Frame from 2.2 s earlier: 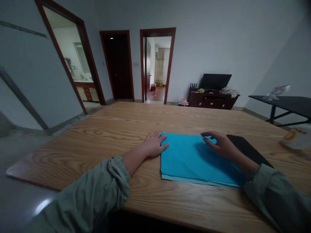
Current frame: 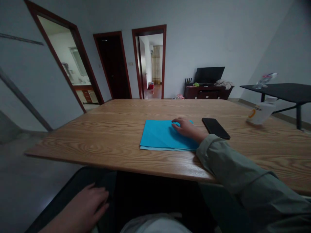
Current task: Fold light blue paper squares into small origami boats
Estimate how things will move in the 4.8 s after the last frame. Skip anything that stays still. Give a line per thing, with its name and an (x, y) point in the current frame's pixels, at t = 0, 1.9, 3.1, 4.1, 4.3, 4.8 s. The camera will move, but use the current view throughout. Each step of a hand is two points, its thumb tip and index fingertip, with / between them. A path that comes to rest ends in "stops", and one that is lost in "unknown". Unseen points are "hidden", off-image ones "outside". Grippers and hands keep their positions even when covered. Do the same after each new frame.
bright blue paper sheet: (166, 135) (166, 135) (166, 135) (164, 129) (162, 128) (162, 128)
left hand: (110, 203)/(104, 211) (160, 127)/(158, 121) (165, 130)/(163, 122) (161, 127)/(158, 120) (154, 124)/(150, 118) (149, 124)/(146, 119)
right hand: (173, 125)/(172, 122) (157, 122)/(155, 121) (177, 122)/(177, 116) (173, 130)/(173, 123) (172, 130)/(172, 124) (176, 122)/(178, 117)

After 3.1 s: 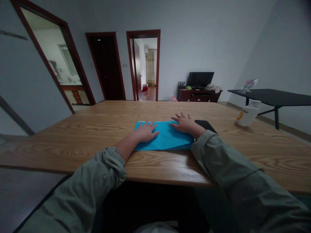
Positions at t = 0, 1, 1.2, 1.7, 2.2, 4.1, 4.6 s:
bright blue paper sheet: (165, 136) (158, 132) (155, 131) (154, 130) (157, 130) (153, 134) (159, 135)
left hand: (159, 133)/(157, 125) (154, 129)/(151, 123) (147, 126)/(144, 120) (142, 126)/(139, 121) unknown
right hand: (171, 125)/(171, 118) (166, 133)/(167, 126) (166, 133)/(165, 126) (170, 125)/(172, 119) (176, 121)/(176, 117) (158, 135)/(154, 131) (168, 128)/(170, 128)

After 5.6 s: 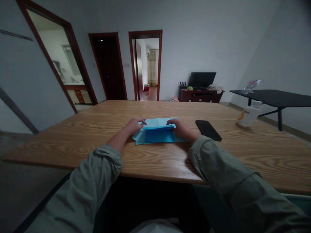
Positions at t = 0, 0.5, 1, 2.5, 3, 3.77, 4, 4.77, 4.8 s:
bright blue paper sheet: (159, 134) (165, 134) (160, 134) (155, 124) (153, 128) (153, 131) (156, 131) (161, 132) (161, 132)
left hand: (143, 124)/(146, 125) (162, 138)/(163, 130) (164, 140)/(163, 128) (144, 114)/(144, 114) (145, 123)/(141, 118) (148, 128)/(147, 122) (153, 130)/(153, 129) (153, 136)/(157, 130) (153, 136)/(157, 130)
right hand: (173, 128)/(166, 124) (176, 127)/(171, 121) (161, 133)/(158, 127) (163, 162)/(143, 151) (162, 137)/(158, 132) (162, 138)/(159, 134) (163, 134)/(160, 131) (169, 128)/(172, 124) (169, 128)/(172, 123)

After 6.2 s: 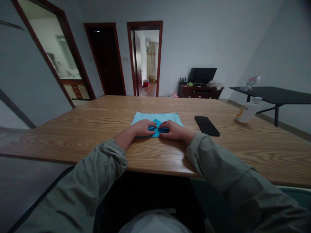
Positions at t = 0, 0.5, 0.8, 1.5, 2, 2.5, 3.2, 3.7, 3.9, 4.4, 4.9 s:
left hand: (154, 133)/(157, 128) (155, 134)/(158, 129) (156, 139)/(158, 128) (152, 131)/(154, 128) (147, 126)/(150, 122) (152, 127)/(155, 125) (148, 128)/(145, 126) (148, 129)/(148, 124) (148, 130)/(148, 127) stops
right hand: (161, 136)/(158, 130) (161, 136)/(159, 131) (164, 139)/(159, 129) (164, 128)/(163, 129) (169, 126)/(166, 123) (165, 128)/(162, 125) (164, 127)/(162, 126) (164, 128)/(162, 126) (164, 128)/(162, 126) (174, 123)/(175, 120) (174, 128)/(169, 125)

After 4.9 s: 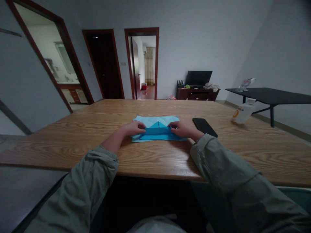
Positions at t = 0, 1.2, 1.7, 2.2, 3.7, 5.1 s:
bright blue paper sheet: (158, 131) (158, 131) (159, 131) (159, 131) (156, 120) (156, 130)
left hand: (146, 133)/(146, 130) (146, 129)/(145, 127) (149, 132)/(146, 131) (149, 132)/(147, 128) (149, 117)/(149, 117) (147, 138)/(149, 132)
right hand: (172, 130)/(168, 127) (171, 129)/(169, 127) (171, 129)/(172, 127) (169, 129)/(170, 127) (169, 117)/(169, 115) (167, 133)/(166, 128)

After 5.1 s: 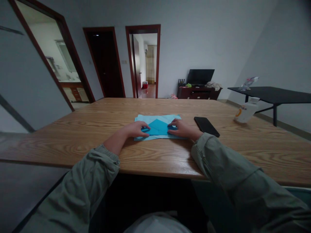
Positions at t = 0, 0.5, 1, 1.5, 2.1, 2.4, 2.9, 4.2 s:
left hand: (149, 136)/(151, 130) (146, 126)/(148, 123) (145, 128)/(143, 126) stops
right hand: (169, 131)/(168, 127) (169, 128)/(167, 126) (171, 128)/(167, 123) (171, 126)/(169, 121) (172, 124)/(174, 123) (172, 125)/(172, 124) (172, 128)/(170, 124) (173, 127)/(169, 123)

